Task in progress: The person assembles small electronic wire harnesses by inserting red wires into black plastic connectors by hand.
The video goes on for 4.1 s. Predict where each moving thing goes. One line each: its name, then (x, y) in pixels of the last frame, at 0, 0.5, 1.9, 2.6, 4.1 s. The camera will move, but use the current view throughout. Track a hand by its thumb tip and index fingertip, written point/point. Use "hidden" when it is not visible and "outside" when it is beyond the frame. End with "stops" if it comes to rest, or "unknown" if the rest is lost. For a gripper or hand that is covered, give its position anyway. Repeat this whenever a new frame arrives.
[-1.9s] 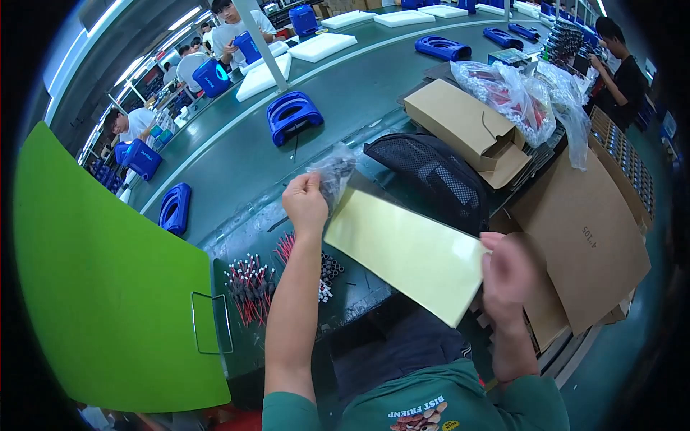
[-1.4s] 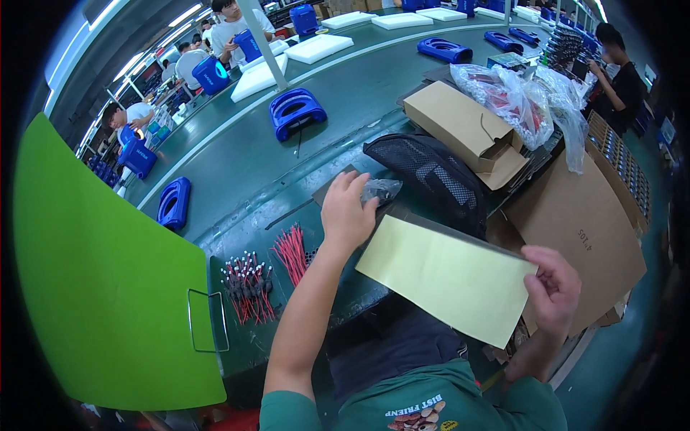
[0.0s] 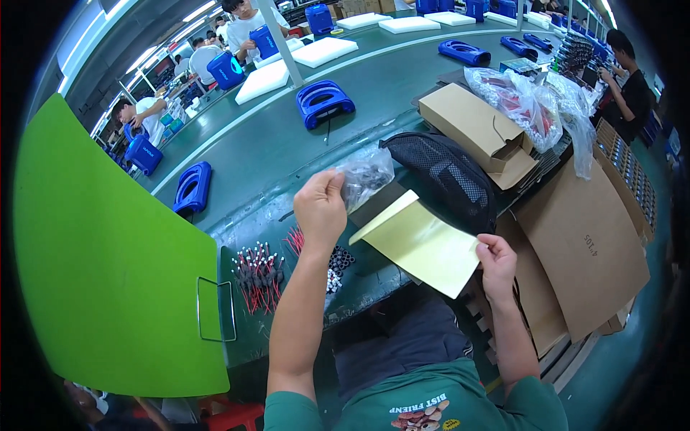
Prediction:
clear plastic bag of black rings: (365, 176) (382, 202) (386, 201) (364, 209) (376, 204)
yellow backing paper sheet: (420, 244) (417, 248) (534, 270) (501, 203) hidden
left hand: (339, 176)/(337, 176) (362, 196)/(360, 195) (369, 198)/(363, 199) (352, 204)/(346, 204) (360, 200)/(356, 199)
right hand: (481, 245)/(480, 238) (458, 252)/(460, 233) (571, 248)/(569, 247) (479, 202)/(477, 199) (539, 189)/(535, 188)

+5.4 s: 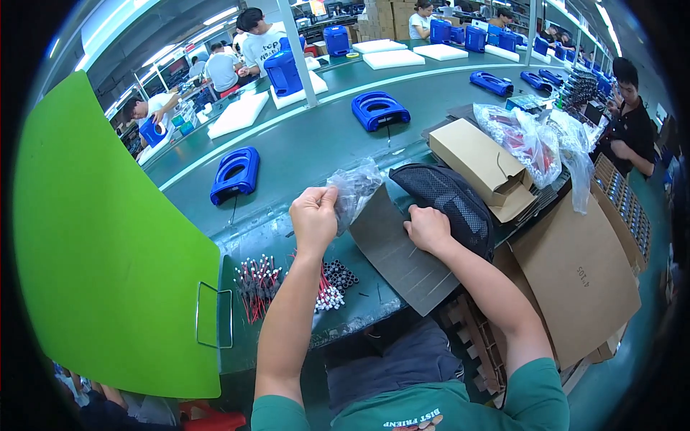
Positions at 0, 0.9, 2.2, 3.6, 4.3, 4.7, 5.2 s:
clear plastic bag of black rings: (354, 190) (391, 209) (392, 206) (394, 219) (376, 228) stops
thin foam scrap: hidden hidden hidden (460, 265) (419, 303) (388, 327) (346, 345)
left hand: (332, 188)/(331, 193) (374, 205)/(371, 207) (377, 206)/(372, 212) (374, 221)/(373, 223) (421, 309)/(426, 303) (380, 325)/(384, 320) (338, 339)/(336, 332)
right hand: (411, 222)/(417, 217) (415, 231)/(420, 221) (484, 242)/(480, 231) (455, 267)/(461, 259) (435, 311)/(428, 290) (410, 330)/(405, 304) (385, 340)/(367, 328)

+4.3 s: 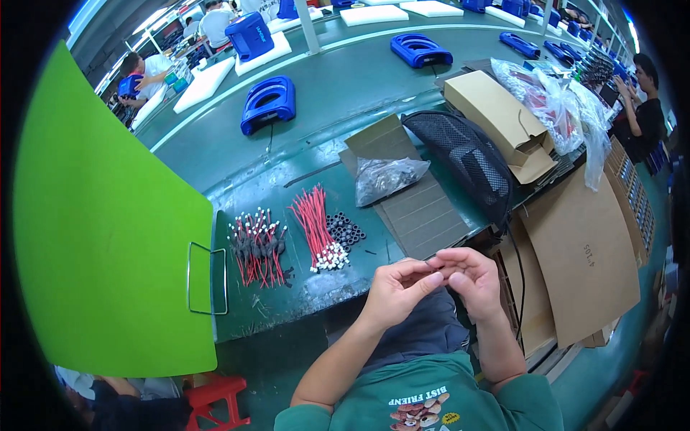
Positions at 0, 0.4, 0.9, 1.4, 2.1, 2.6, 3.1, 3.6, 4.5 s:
thin foam scrap: (433, 265) (398, 290) (350, 309) (345, 308) (339, 307) hidden hidden hidden hidden
left hand: (435, 272)/(440, 265) (389, 288)/(393, 282) (341, 303)/(338, 295) (337, 300)/(323, 287) (326, 302)/(319, 296) (343, 305)/(333, 286) (345, 307)/(330, 285) (341, 304)/(326, 287) (336, 325)/(339, 326)
right hand: (452, 275)/(444, 250) (424, 296)/(417, 265) (395, 306)/(373, 291) (380, 318)/(366, 298) (403, 287)/(382, 295) (400, 290)/(383, 304) (413, 282)/(394, 296) (412, 278)/(391, 295) (400, 300)/(375, 322)

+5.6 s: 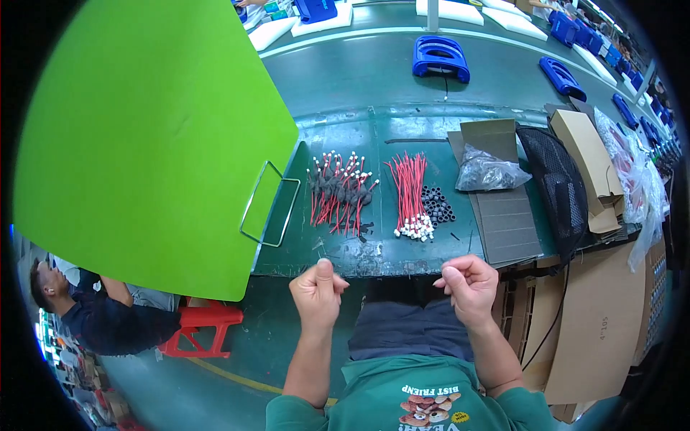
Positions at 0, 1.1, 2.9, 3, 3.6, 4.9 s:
red and black wire with white plug: hidden (431, 270) (464, 241) (464, 240) (459, 258) (476, 251)
left hand: (338, 268)/(339, 281) (425, 285)/(438, 297) (440, 259)/(442, 254) (442, 262)/(443, 258) (434, 263)/(434, 258) (436, 263)/(441, 259)
right hand: (445, 270)/(447, 265) (439, 292)/(444, 295) (472, 248)/(462, 249) (469, 247)/(462, 247) (473, 253)/(469, 247) (479, 260)/(470, 255)

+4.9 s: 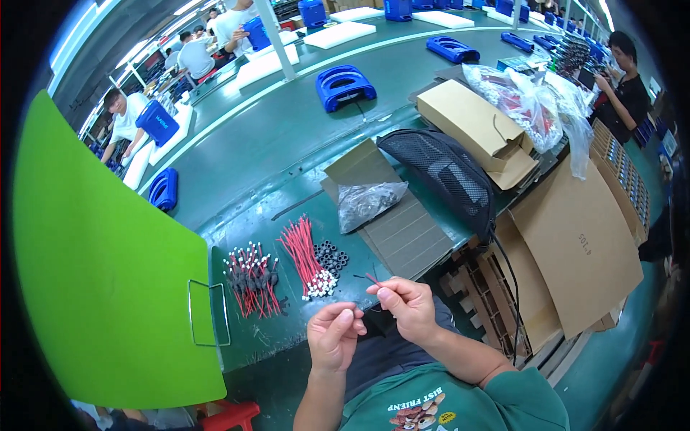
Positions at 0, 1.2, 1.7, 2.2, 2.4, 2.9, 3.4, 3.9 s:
red and black wire with white plug: (376, 283) (371, 282) (379, 284) (378, 284) (371, 281) (377, 249) (346, 311) (345, 311)
small black ring: hidden hidden hidden (334, 266) (334, 293) (347, 322) (324, 308) (334, 310)
left hand: (342, 311)/(346, 306) (320, 211)/(319, 208) (324, 254)/(322, 251) (331, 268)/(326, 268) (325, 291)/(331, 286) (333, 312)/(345, 298) (313, 316)/(316, 287) (333, 313)/(329, 300)
right hand: (382, 290)/(372, 289) (373, 283)/(368, 281) (387, 288)/(378, 287) (382, 292)/(373, 289) (373, 289)/(367, 282) (360, 262)/(357, 272) (357, 308)/(358, 319) (353, 315)/(353, 315)

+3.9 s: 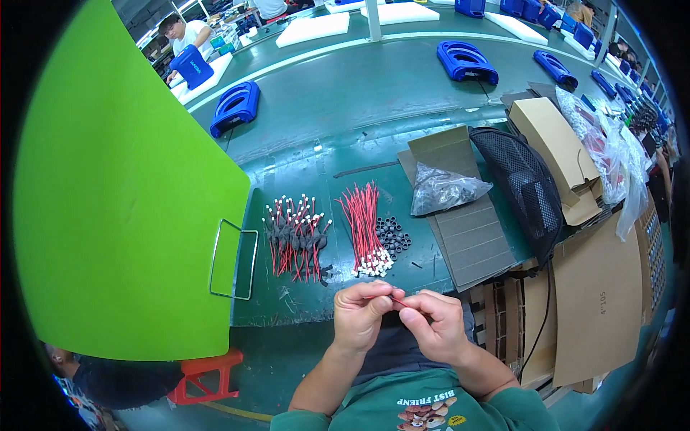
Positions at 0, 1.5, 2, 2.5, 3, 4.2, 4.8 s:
red and black wire with white plug: (399, 302) (412, 334) (404, 330) (376, 304) (400, 318) (401, 314) (410, 305)
small black ring: (388, 297) (408, 309) (389, 302) (357, 283) hidden hidden (402, 304)
left hand: (385, 301)/(385, 285) (396, 301)/(420, 296) (375, 295)/(394, 284) (347, 281)/(359, 266) (394, 317)/(391, 315) (390, 325)/(387, 322) (388, 299)/(394, 298)
right hand: (405, 307)/(404, 307) (422, 293)/(427, 291) (439, 286)/(428, 295) (390, 329)/(387, 326) (407, 311)/(401, 309) (420, 304)/(409, 301) (428, 316)/(435, 313)

